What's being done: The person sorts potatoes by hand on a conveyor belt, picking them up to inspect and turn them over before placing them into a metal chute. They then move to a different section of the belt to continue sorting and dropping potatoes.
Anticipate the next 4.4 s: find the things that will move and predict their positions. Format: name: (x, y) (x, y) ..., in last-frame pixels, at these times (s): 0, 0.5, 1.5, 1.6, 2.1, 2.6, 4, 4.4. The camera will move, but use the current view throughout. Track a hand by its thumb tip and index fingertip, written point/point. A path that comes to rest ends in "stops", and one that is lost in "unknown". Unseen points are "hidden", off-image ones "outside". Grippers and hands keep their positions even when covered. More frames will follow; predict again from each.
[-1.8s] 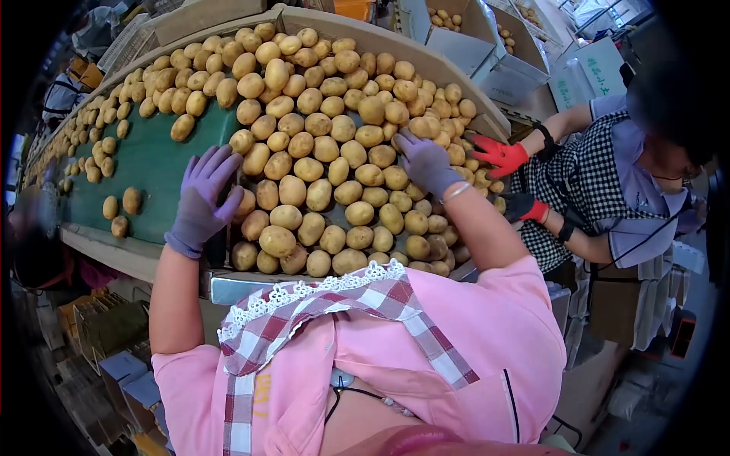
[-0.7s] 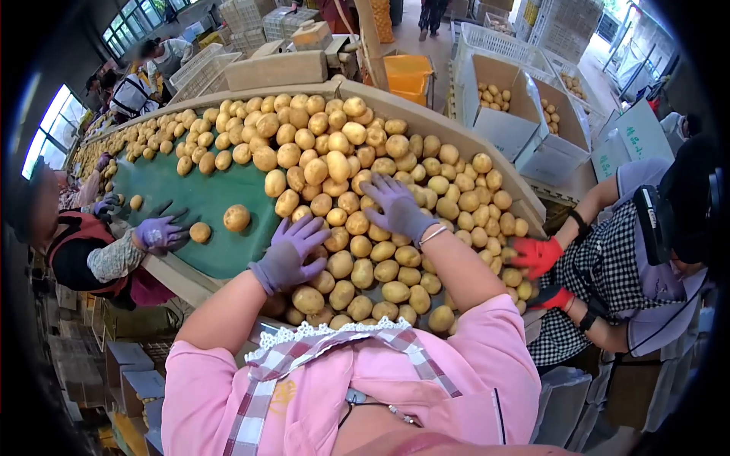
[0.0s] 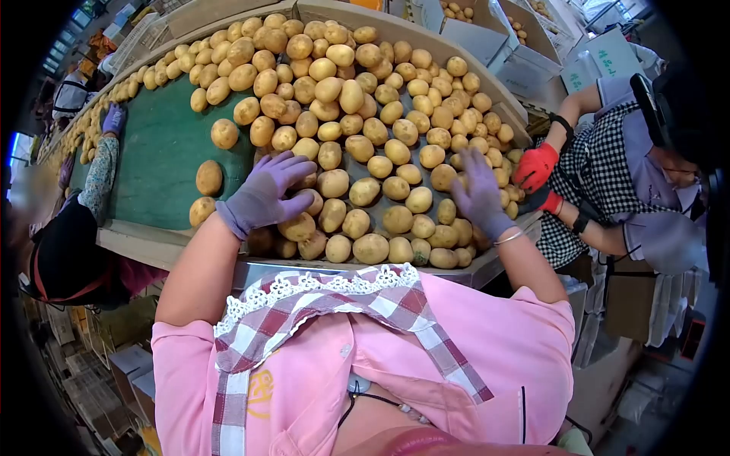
left hand: (308, 199)/(313, 167) (317, 201)/(322, 172) (144, 202)/(132, 192) (135, 197)/(123, 189) (281, 140)/(282, 93) (253, 91)/(251, 63) (351, 113)/(362, 78) (235, 121)/(230, 91)
right hand: (451, 180)/(461, 148) (425, 153)/(417, 127) (400, 210)/(394, 184) (394, 211)/(388, 177) (413, 75)/(416, 52) (381, 139)/(385, 104) (352, 108)/(349, 75) (396, 155)/(396, 130)

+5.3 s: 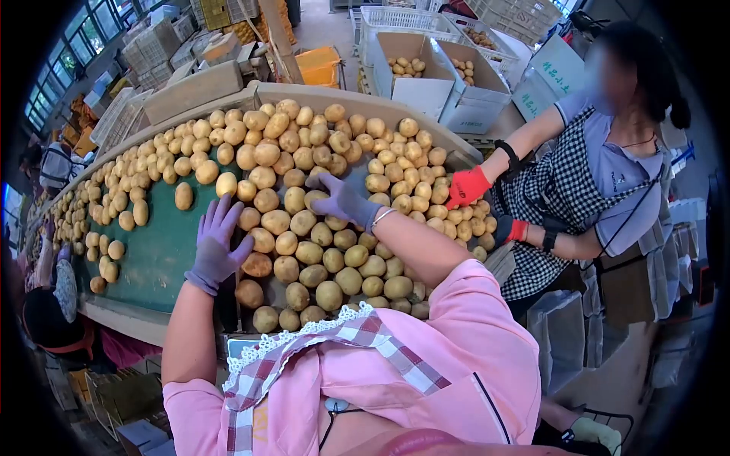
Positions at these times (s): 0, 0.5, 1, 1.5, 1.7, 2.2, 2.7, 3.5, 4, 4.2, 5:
yellow potato: hidden hidden hidden (329, 283) (306, 307) hidden hidden hidden hidden hidden hidden
yellow potato: hidden hidden hidden hidden hidden hidden hidden (285, 203) (352, 52) hidden hidden
left hand: (249, 240)/(242, 203) (254, 249)/(247, 216) (244, 244)/(233, 212) (220, 237)/(207, 205) (229, 239)/(215, 207) (227, 239)/(216, 206) (203, 227)/(184, 202) (204, 235)/(191, 212) (215, 234)/(202, 204) (209, 235)/(199, 205) (195, 233)/(196, 202)
right hand: (311, 205)/(308, 184) (346, 110)/(352, 90) (279, 225)/(271, 204) (332, 293)/(320, 279) (309, 304)/(295, 302) (276, 216)/(272, 187) (281, 306)/(258, 306) (281, 214)/(271, 188) (339, 89)/(344, 65) (235, 200)/(229, 178) (226, 250)/(212, 238)

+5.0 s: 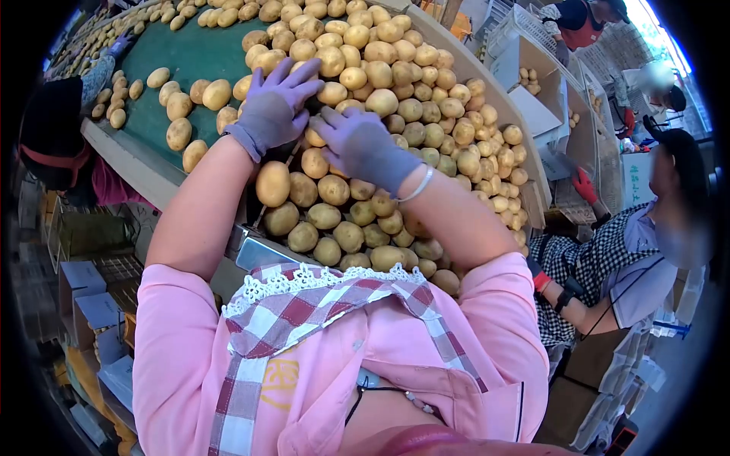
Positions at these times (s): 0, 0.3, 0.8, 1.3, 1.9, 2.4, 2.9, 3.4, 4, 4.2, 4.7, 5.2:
pale yellow potato: hidden hidden hidden hidden hidden hidden (385, 124) (441, 152) hidden hidden hidden hidden
left hand: (297, 111)/(323, 82) (254, 91)/(254, 59) (321, 150)/(351, 122) (292, 111)/(297, 87) (347, 179)/(379, 151) (204, 119)/(215, 106) (324, 219)/(347, 203) (141, 138)/(140, 127) (242, 153)/(251, 146) (171, 116)/(181, 94) (431, 82)/(438, 74) (448, 121)/(435, 121)
right hand: (324, 144)/(318, 124) (323, 137)/(322, 127) (474, 92)/(487, 74) (386, 129)/(402, 111) (383, 135)/(382, 106) (452, 225)/(456, 196) (377, 123)/(382, 116) (436, 168)/(438, 150) (417, 199)/(411, 172) (460, 208)/(452, 200) (449, 92)/(455, 87) (424, 112)/(423, 117)

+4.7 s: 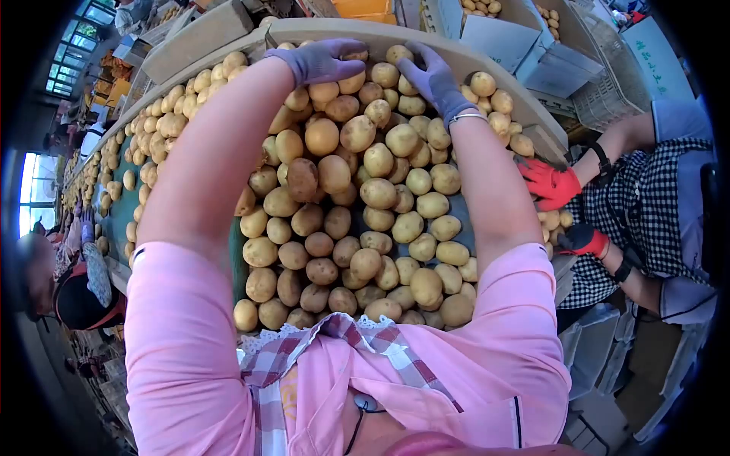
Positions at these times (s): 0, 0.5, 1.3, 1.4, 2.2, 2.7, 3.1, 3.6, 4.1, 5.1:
left hand: (360, 70)/(368, 48) (380, 144)/(379, 128) (108, 222)/(102, 207) (94, 208)/(82, 194) (133, 246)/(120, 231) (229, 191)/(216, 148) (181, 180)/(174, 160) (292, 172)/(293, 138) (135, 233)/(121, 223) (290, 261)/(293, 228)
right hand: (398, 59)/(408, 44) (343, 148)/(360, 134) (210, 281)/(193, 248) (294, 246)/(279, 212) (393, 247)/(398, 239) (271, 201)/(256, 163) (407, 266)/(404, 238) (316, 262)/(299, 230) (457, 154)/(459, 129) (329, 176)/(324, 160)

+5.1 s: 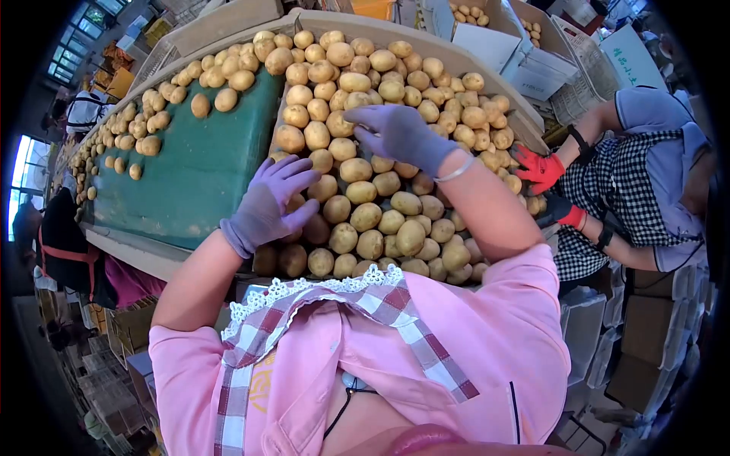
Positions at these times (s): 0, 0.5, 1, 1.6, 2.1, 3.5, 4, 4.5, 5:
brownish potato: hidden (357, 143) outside hidden hidden hidden hidden hidden hidden
left hand: (312, 206)/(317, 175) (311, 207)/(312, 162) (311, 214)/(309, 172) (301, 204)/(295, 160) (291, 194)/(283, 154) (291, 193)/(287, 156) (291, 199)/(292, 163) (292, 200)/(289, 161) (268, 184)/(262, 148)
right hand: (353, 133)/(348, 120) (344, 150)/(350, 143) (388, 47)/(372, 12) (389, 227)/(388, 207) (345, 73)/(354, 70) (434, 167)/(436, 131) (375, 267)/(352, 243) (383, 73)/(378, 49) (399, 213)/(400, 196)

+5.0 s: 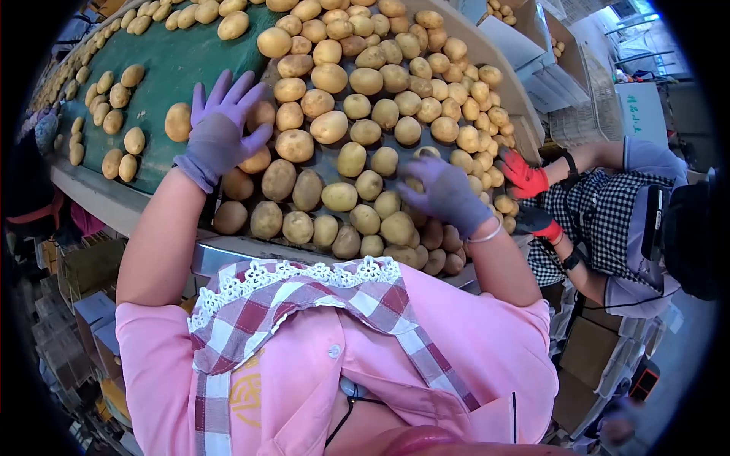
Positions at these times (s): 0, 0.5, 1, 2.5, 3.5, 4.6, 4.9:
yellow potato: hidden hidden hidden hidden hidden (419, 107) (402, 110)
left hand: (259, 127)/(263, 83) (272, 133)/(276, 90) (281, 134)/(292, 87) (284, 125)/(295, 81) (283, 152)/(294, 108) (281, 148)/(290, 104) (282, 155)/(293, 110)
right hand: (400, 189)/(403, 171) (377, 199)/(363, 175) (426, 88)/(423, 73) (485, 80)/(450, 65) (398, 74)/(413, 54) (406, 119)/(415, 96) (385, 120)/(393, 104)

